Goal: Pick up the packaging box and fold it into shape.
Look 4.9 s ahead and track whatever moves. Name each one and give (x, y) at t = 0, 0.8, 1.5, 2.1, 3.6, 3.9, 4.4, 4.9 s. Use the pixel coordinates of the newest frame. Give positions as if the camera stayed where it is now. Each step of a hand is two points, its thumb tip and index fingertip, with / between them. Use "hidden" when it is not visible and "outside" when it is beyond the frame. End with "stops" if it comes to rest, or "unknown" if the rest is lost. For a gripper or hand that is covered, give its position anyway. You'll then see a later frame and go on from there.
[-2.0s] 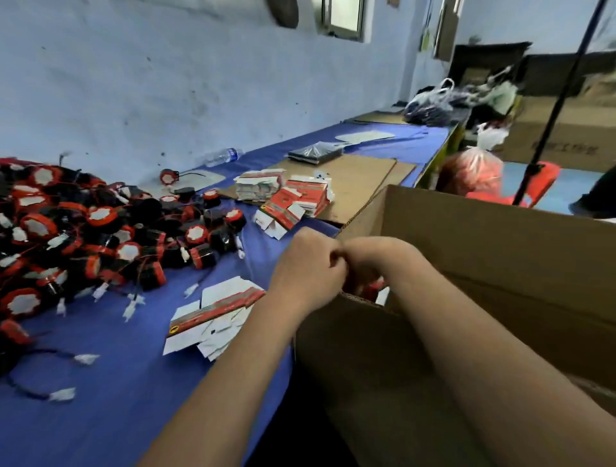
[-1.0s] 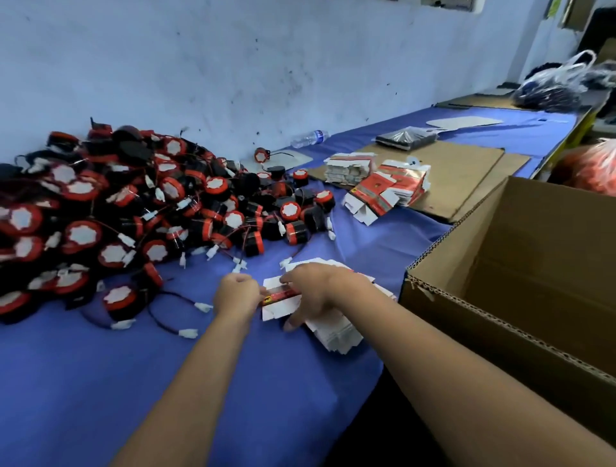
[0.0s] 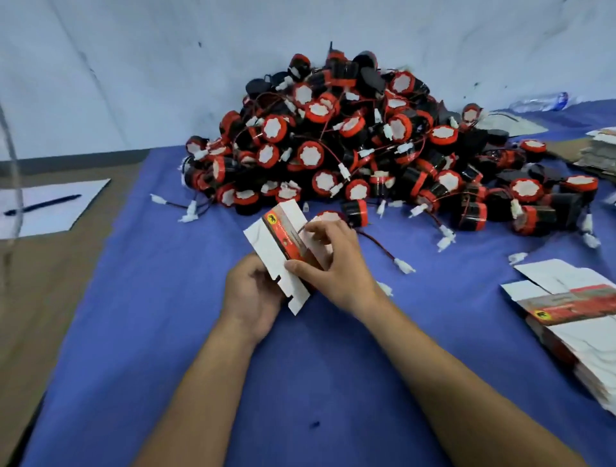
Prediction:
red and white packaging box: (288, 248) (309, 238) (295, 259) (289, 242) (288, 238) (284, 244) (291, 247) (302, 251)
left hand: (276, 261)/(299, 243) (287, 263)/(300, 237) (289, 253)/(296, 229) (258, 231)/(293, 217) (258, 219)/(281, 210) (286, 237)/(280, 219) (267, 228)/(282, 207) (306, 275)/(296, 217)
right hand: (286, 262)/(303, 237) (315, 238)/(311, 246) (299, 252)/(298, 273) (289, 266)/(287, 250) (300, 255)/(295, 243) (276, 273)/(286, 226) (285, 241)/(284, 240) (301, 252)/(298, 240)

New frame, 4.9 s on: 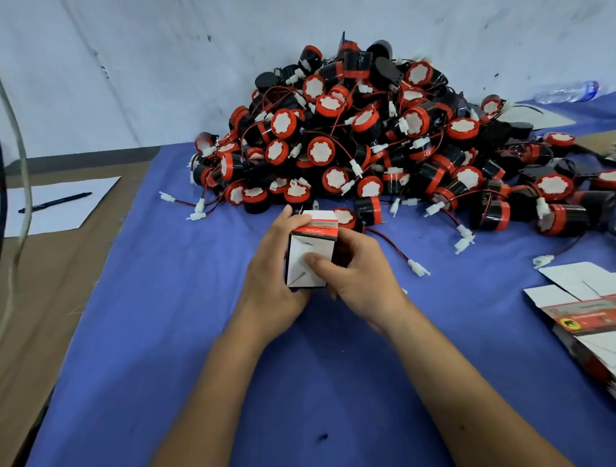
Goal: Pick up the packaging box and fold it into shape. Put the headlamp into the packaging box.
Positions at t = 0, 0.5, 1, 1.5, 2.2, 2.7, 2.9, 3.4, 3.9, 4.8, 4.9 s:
red and white packaging box: (312, 252) (321, 251) (328, 249) (322, 250) (285, 233) (209, 230) (200, 231) (259, 249) (280, 261) (290, 253) (290, 253)
red and black headlamp with wire: (297, 195) (297, 195) (297, 195) (297, 195) (297, 195) (297, 190) (282, 208) (321, 230) (283, 238) (283, 250) (283, 250)
left hand: (316, 277)/(305, 216) (312, 276)/(316, 215) (315, 276)/(319, 215) (321, 273)/(313, 215) (292, 241)/(281, 220) (164, 231)/(203, 233) (161, 241)/(192, 245) (229, 250)/(239, 256) (265, 239)/(267, 266) (282, 238)/(279, 245) (283, 239)/(279, 244)
right hand: (310, 253)/(307, 241) (315, 259)/(312, 236) (322, 263)/(315, 228) (320, 264)/(316, 232) (289, 269)/(286, 260) (275, 222)/(285, 194) (271, 231)/(286, 222) (299, 242)/(316, 217) (287, 257)/(268, 218) (328, 241)/(321, 228) (343, 239)/(327, 242)

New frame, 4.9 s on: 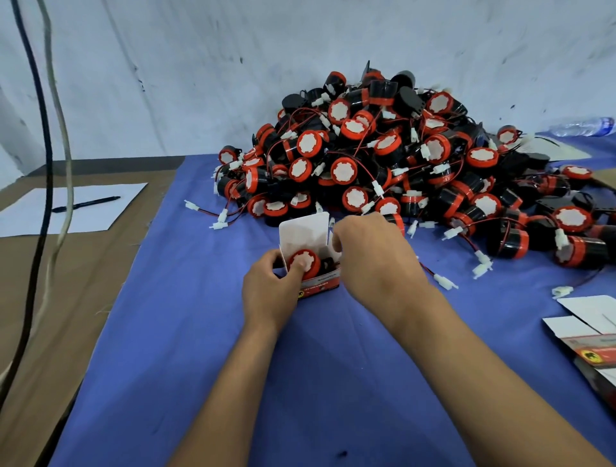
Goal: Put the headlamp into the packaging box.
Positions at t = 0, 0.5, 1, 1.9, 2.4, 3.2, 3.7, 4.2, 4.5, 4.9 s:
red and white packaging box: (312, 268) (308, 269) (313, 269) (321, 272) (331, 270) (326, 270) (325, 272) (324, 271) (323, 271) (330, 270)
red and black headlamp with wire: (306, 264) (309, 265) (311, 266) (322, 266) (329, 267) (324, 267) hidden hidden hidden hidden
left hand: (307, 253)/(301, 258) (309, 268)/(309, 266) (301, 261)/(307, 252) (328, 277)/(321, 268) (339, 270)/(321, 265) (333, 275)/(329, 258) (332, 273)/(329, 257) (332, 277)/(330, 260) (322, 285)/(327, 275) (318, 275)/(318, 281)
right hand: (368, 258)/(353, 259) (321, 252)/(325, 254) (337, 257)/(338, 257) (320, 253)/(324, 245) (357, 233)/(353, 235) (343, 251)/(341, 256) (342, 256)/(337, 263) (338, 254)/(334, 252) (326, 251)/(325, 256) (308, 258)/(325, 284)

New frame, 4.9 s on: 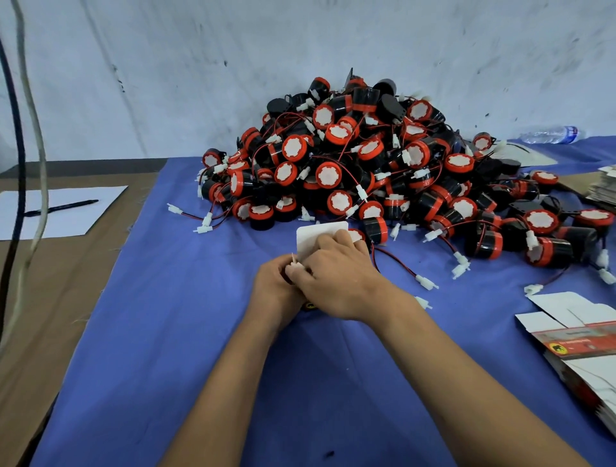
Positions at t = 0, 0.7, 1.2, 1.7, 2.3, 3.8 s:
red and white packaging box: (316, 273) (327, 284) (321, 275) (323, 275) (321, 273) (328, 281)
left hand: (304, 278)/(304, 284) (306, 270)/(318, 274) (323, 297)/(321, 272) (322, 301)/(321, 271) (323, 299)/(323, 270) (299, 259)/(314, 256)
right hand: (294, 262)/(311, 287) (315, 253)/(313, 258) (307, 270)/(306, 276) (316, 271)/(318, 276) (317, 267)/(321, 269) (333, 262)/(329, 257)

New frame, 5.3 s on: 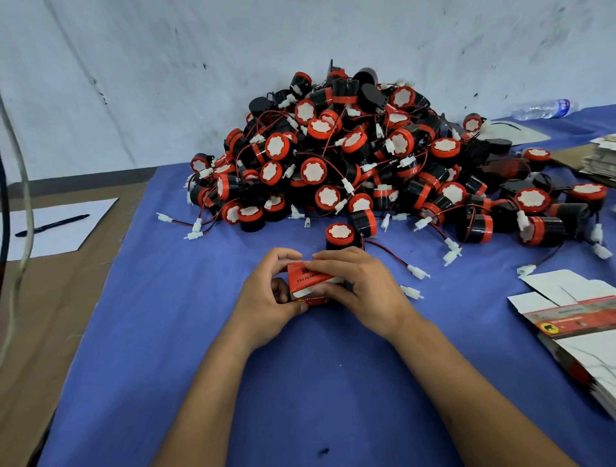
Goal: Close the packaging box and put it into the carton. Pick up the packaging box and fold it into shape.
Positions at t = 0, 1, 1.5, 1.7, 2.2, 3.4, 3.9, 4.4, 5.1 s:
red and white packaging box: (312, 282) (317, 280) (315, 279) (317, 277) (307, 270) hidden hidden hidden hidden
red and white packaging box: (573, 317) (573, 317) (573, 317) (573, 317) (573, 317) (573, 317) (580, 326) (537, 262) (284, 273)
left hand: (308, 305)/(302, 259) (311, 281)/(305, 258) (306, 283)/(306, 272) (303, 281)/(306, 272) (303, 286)/(306, 272) outside (521, 285)/(525, 290) (537, 276)/(537, 254) (268, 267)/(276, 260)
right hand: (315, 282)/(307, 259) (319, 282)/(319, 277) (339, 277)/(331, 270) (337, 279)/(331, 273) (319, 285)/(317, 269) outside (541, 319)/(585, 296) (540, 306)/(566, 245) (278, 313)/(293, 225)

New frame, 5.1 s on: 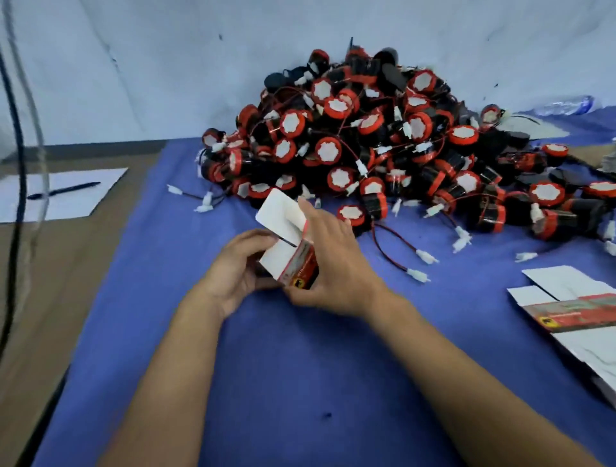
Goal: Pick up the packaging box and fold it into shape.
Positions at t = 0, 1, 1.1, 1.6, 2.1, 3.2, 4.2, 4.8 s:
red and white packaging box: (292, 250) (300, 242) (316, 234) (318, 252) (311, 258) (307, 243) (298, 230) (320, 238)
left hand: (277, 242)/(284, 237) (257, 229)/(265, 218) (274, 236)/(274, 211) (327, 293)/(287, 186) (330, 271)/(302, 190) (312, 223)/(300, 204) (287, 224)/(284, 195) (312, 264)/(312, 194)
right hand: (285, 287)/(303, 203) (288, 255)/(316, 206) (315, 226)/(320, 217) (322, 223)/(296, 238) (317, 221)/(284, 248) (298, 246)/(302, 222) (301, 252)/(306, 221) (314, 233)/(318, 219)

